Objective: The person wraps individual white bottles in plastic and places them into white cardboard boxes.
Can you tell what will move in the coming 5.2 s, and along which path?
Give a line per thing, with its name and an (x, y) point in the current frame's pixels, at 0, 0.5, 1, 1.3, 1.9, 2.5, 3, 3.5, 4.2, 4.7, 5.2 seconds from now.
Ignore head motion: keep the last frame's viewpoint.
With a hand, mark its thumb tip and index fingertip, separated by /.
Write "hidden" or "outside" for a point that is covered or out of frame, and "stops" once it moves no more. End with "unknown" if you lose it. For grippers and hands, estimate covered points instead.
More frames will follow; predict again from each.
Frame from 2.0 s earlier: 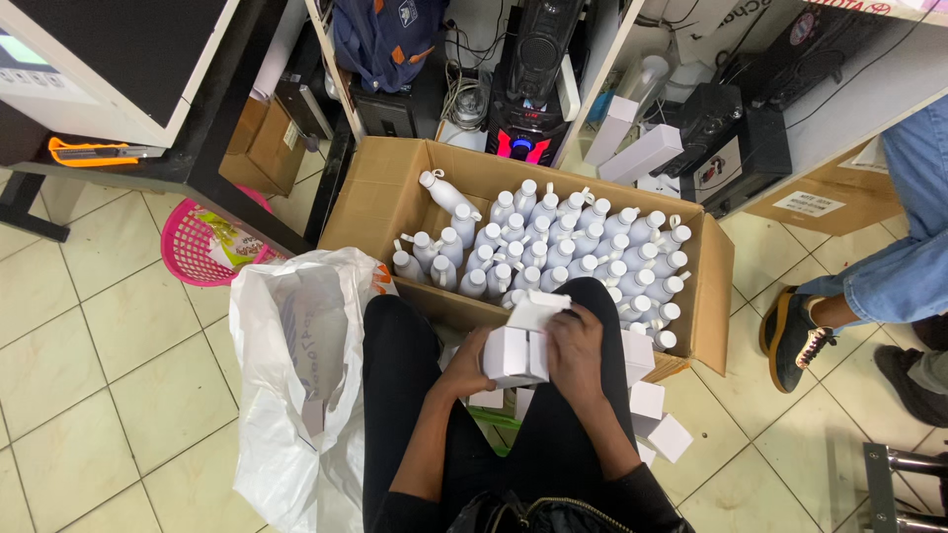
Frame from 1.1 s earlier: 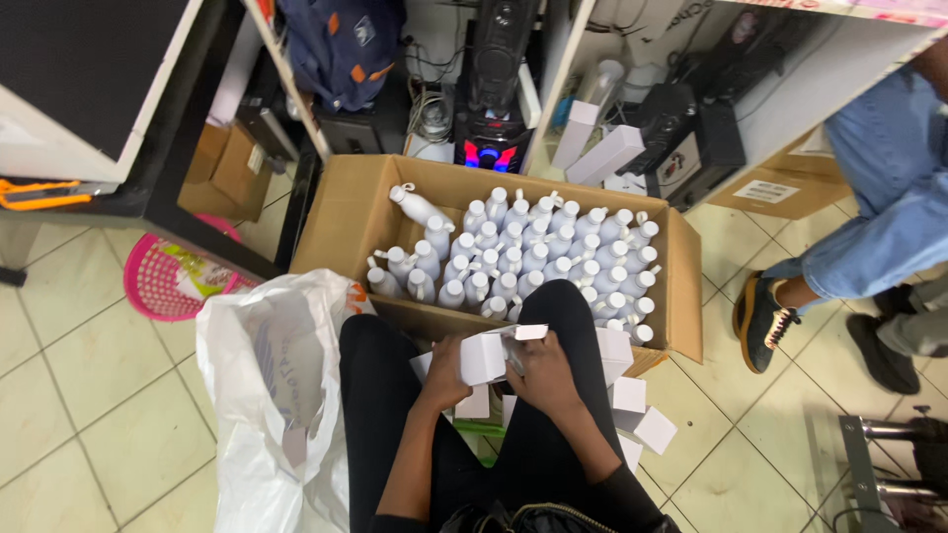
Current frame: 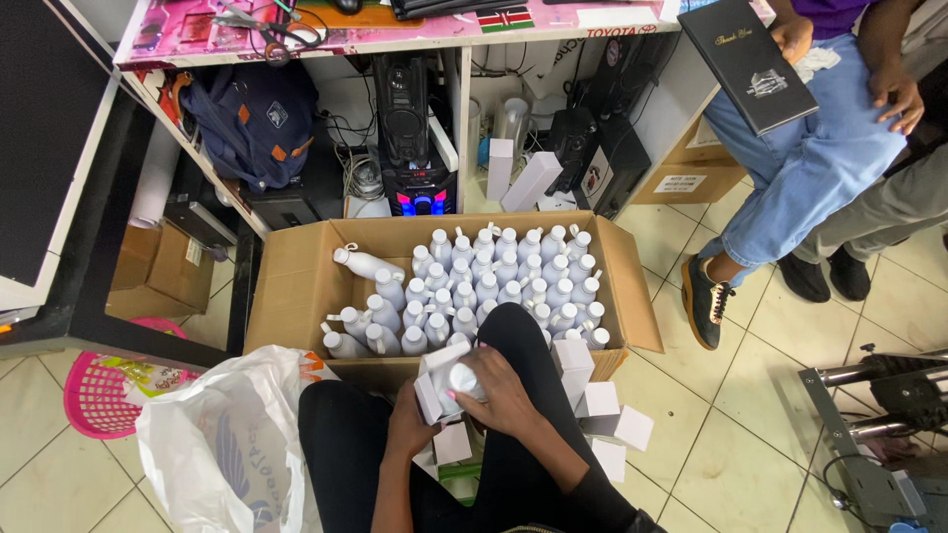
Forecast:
white cardboard box: (440, 385) (413, 379) (450, 437) (445, 460) stops
white bottle with loop cap: (464, 381) (482, 352) (521, 371) (446, 366) (406, 359) (398, 387) (403, 380) (409, 390) (393, 402) (372, 413) (394, 389)
clear plastic sleeve: (464, 381) (471, 355) (514, 390) (435, 374) (395, 362) (378, 397) (357, 390) (370, 401) (363, 418) (328, 441) (347, 431)
left hand: (445, 425)/(425, 380) (441, 401)/(399, 372) (432, 468)/(453, 413) (383, 405)/(366, 343) (314, 354)/(351, 371) (273, 410)/(309, 416) (418, 400)/(360, 322) (322, 395)/(369, 401) (219, 433)/(280, 450) (184, 483)/(258, 474) (345, 407)/(330, 355)
right hand: (449, 393)/(457, 361) (537, 344)/(548, 316) (571, 288)/(541, 278) (509, 312)/(481, 320) (464, 329)/(448, 333) (444, 341)/(420, 357) (447, 343)/(425, 357) (444, 342)/(424, 353) (446, 351)/(451, 366) (429, 357)/(455, 370) (445, 341)/(441, 362)

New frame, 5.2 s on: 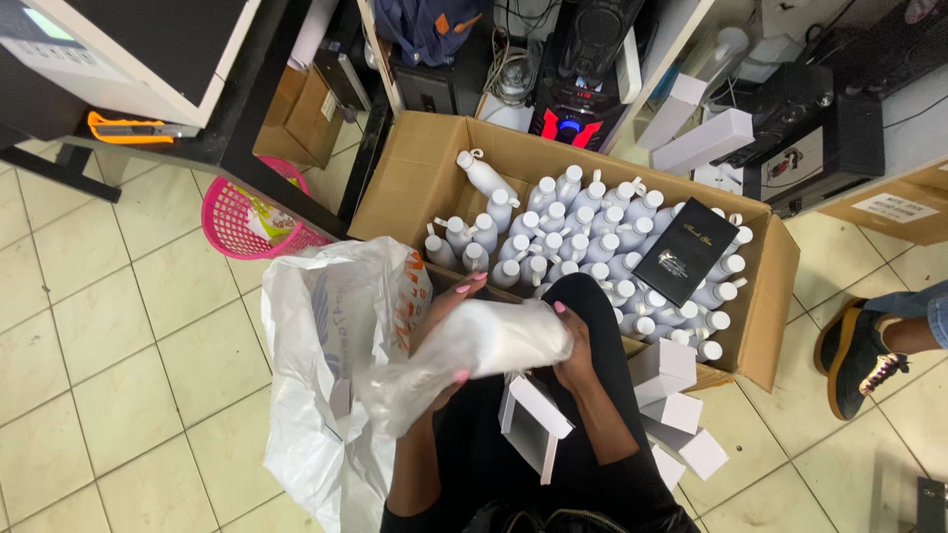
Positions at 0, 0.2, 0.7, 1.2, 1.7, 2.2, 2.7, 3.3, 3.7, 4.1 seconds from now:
white cardboard box: (533, 426) (533, 426) (533, 426) (533, 426) (503, 338) (484, 287) (512, 337) (514, 347) (524, 338) (516, 337)
white bottle with loop cap: (501, 338) (489, 341) (463, 363) (574, 248) (495, 188) (468, 218) (467, 200) stops
clear plastic sleeve: (444, 360) (422, 352) (396, 363) (467, 342) (428, 330) (423, 295) (445, 316) (533, 265) (574, 304) (607, 304)
left hand: (465, 355)/(459, 288) (401, 322)/(426, 308) (285, 346)/(344, 376) (491, 437)/(489, 321) (491, 336)/(496, 311) (475, 290)/(471, 268) (471, 328)/(484, 319) (462, 320)/(480, 300) (515, 329)/(484, 274) (498, 320)/(501, 291)
right hand: (559, 301)/(547, 321) (553, 312)/(540, 335) (525, 388)/(530, 351) (577, 315)/(600, 306) (507, 218)/(531, 203) (486, 221)/(473, 210) (475, 245)/(474, 232) (563, 269)/(549, 263) (568, 286)/(555, 279) (628, 301)/(632, 316)

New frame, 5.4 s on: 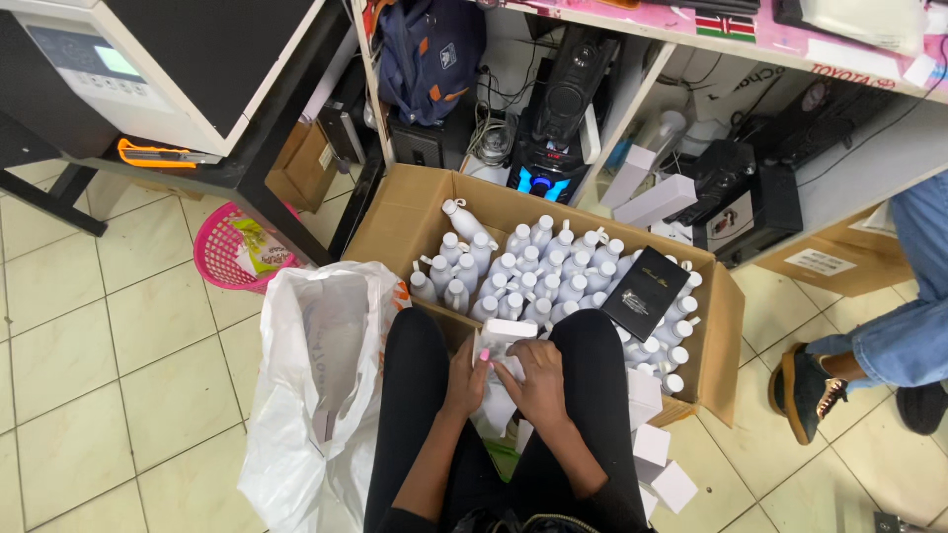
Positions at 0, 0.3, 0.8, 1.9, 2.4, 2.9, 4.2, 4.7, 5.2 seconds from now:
white cardboard box: (499, 370) (501, 361) (493, 377) (505, 382) (516, 373) (497, 392) (494, 395) (498, 392) (498, 369)
clear plastic sleeve: (504, 349) (501, 358) (487, 359) (495, 394) hidden hidden hidden hidden hidden
left hand: (485, 352)/(492, 330) (481, 354)/(490, 336) (461, 354)/(485, 337) (502, 363)/(500, 335) (526, 402)/(509, 339) (518, 388)/(499, 331) (492, 362)/(492, 326) (487, 354)/(494, 323) (479, 351)/(479, 324)
right hand: (494, 361)/(508, 355) (480, 389)/(490, 395) (501, 351)/(518, 329) (508, 343)/(509, 347) (532, 336)/(542, 316) (499, 361)/(493, 351) (499, 362)/(488, 360) (504, 369)/(496, 369) (489, 378)/(493, 352)

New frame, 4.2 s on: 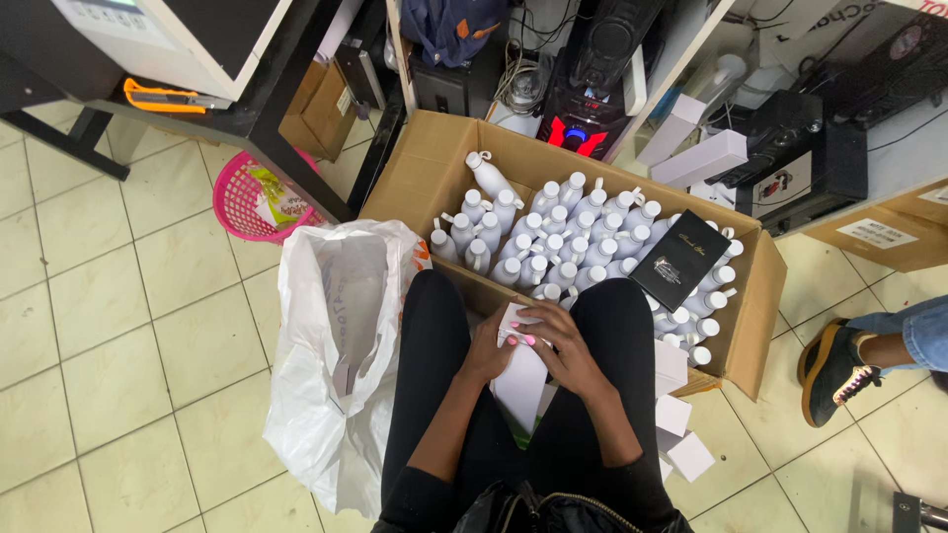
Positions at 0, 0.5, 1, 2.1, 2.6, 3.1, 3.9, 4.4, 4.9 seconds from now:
white cardboard box: (520, 367) (524, 364) (524, 340) (663, 428) (688, 441) (665, 497) hidden hidden hidden
left hand: (520, 333)/(520, 293) (515, 326)/(523, 291) (507, 322)/(506, 291) (503, 317)/(495, 295) (504, 317)/(497, 295) (496, 316)/(489, 294) (373, 373)/(330, 363) (352, 368)/(321, 365) (347, 356)/(283, 336)
right hand: (527, 334)/(515, 331) (533, 341)/(524, 340) (516, 350)/(521, 323) (659, 429)/(707, 430) (676, 441)/(734, 447) (621, 437)/(630, 417) (566, 349)/(585, 312) (576, 342)/(594, 318) (568, 342)/(586, 310)

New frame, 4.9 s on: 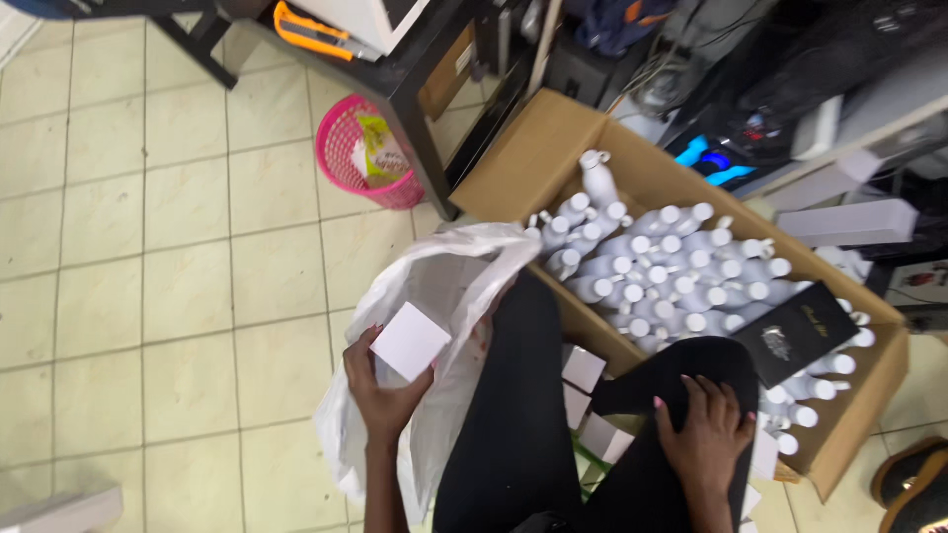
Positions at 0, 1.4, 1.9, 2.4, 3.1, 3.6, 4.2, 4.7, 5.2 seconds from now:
white cardboard box: (410, 342) (651, 444) (646, 443) (607, 452) (553, 431) (561, 439) (541, 435) (543, 435) (513, 419)
left hand: (431, 362)/(376, 328) (704, 494)/(704, 439) (698, 494)/(711, 443) (675, 505)/(721, 458) (618, 478)/(650, 412) (614, 489)/(649, 424) (593, 492)/(629, 419) (587, 489)/(622, 413) (568, 476)/(611, 410)
right hand: (657, 405)/(688, 377) (697, 488)/(752, 437) (729, 499)/(757, 437) (739, 492)/(732, 511) (669, 442)/(646, 421) (725, 444)/(693, 425) (700, 499)/(661, 448) (679, 513)/(647, 501) (613, 463)/(636, 403)

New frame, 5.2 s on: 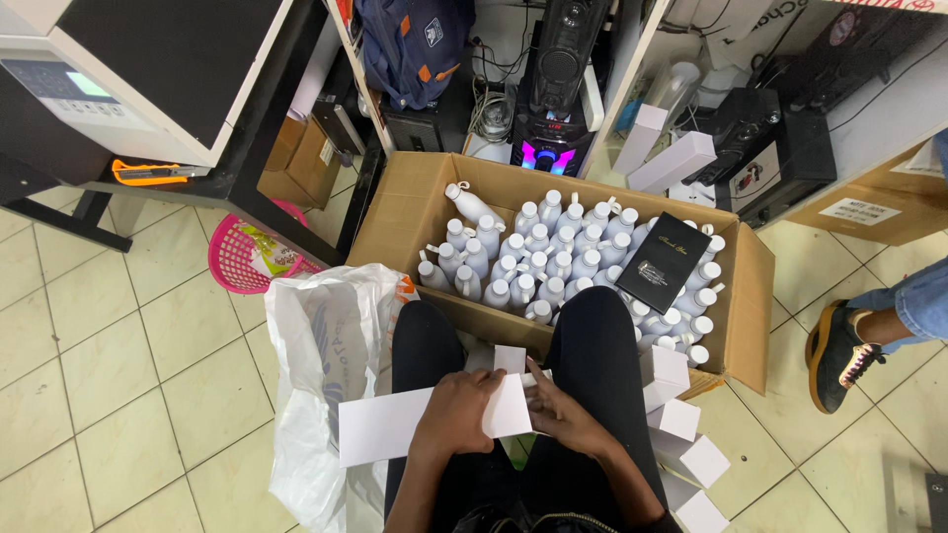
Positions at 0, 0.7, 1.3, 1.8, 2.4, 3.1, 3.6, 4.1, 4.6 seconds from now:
white cardboard box: (432, 419) (431, 420) (430, 445) (399, 424) (402, 296) (495, 349) (505, 396) stops
plastic-wrapped white bottle: hidden hidden (542, 380) (519, 410) (627, 363) (583, 350) (505, 345) (534, 356) (523, 402)
left hand: (486, 444)/(502, 371) (487, 450)/(504, 377) (499, 452)/(487, 372) (459, 447)/(471, 372) (422, 293)/(345, 267) (509, 329)/(461, 326) (468, 312)/(458, 290) (507, 336)/(533, 304) (489, 410)/(523, 418)
right hand: (526, 418)/(529, 361) (517, 429)/(508, 428) (578, 349)/(580, 351) (524, 382)/(530, 396) (668, 393)/(666, 400) (623, 381)/(625, 406) (548, 360)/(537, 368) (562, 359)/(540, 355) (541, 369)/(497, 370)

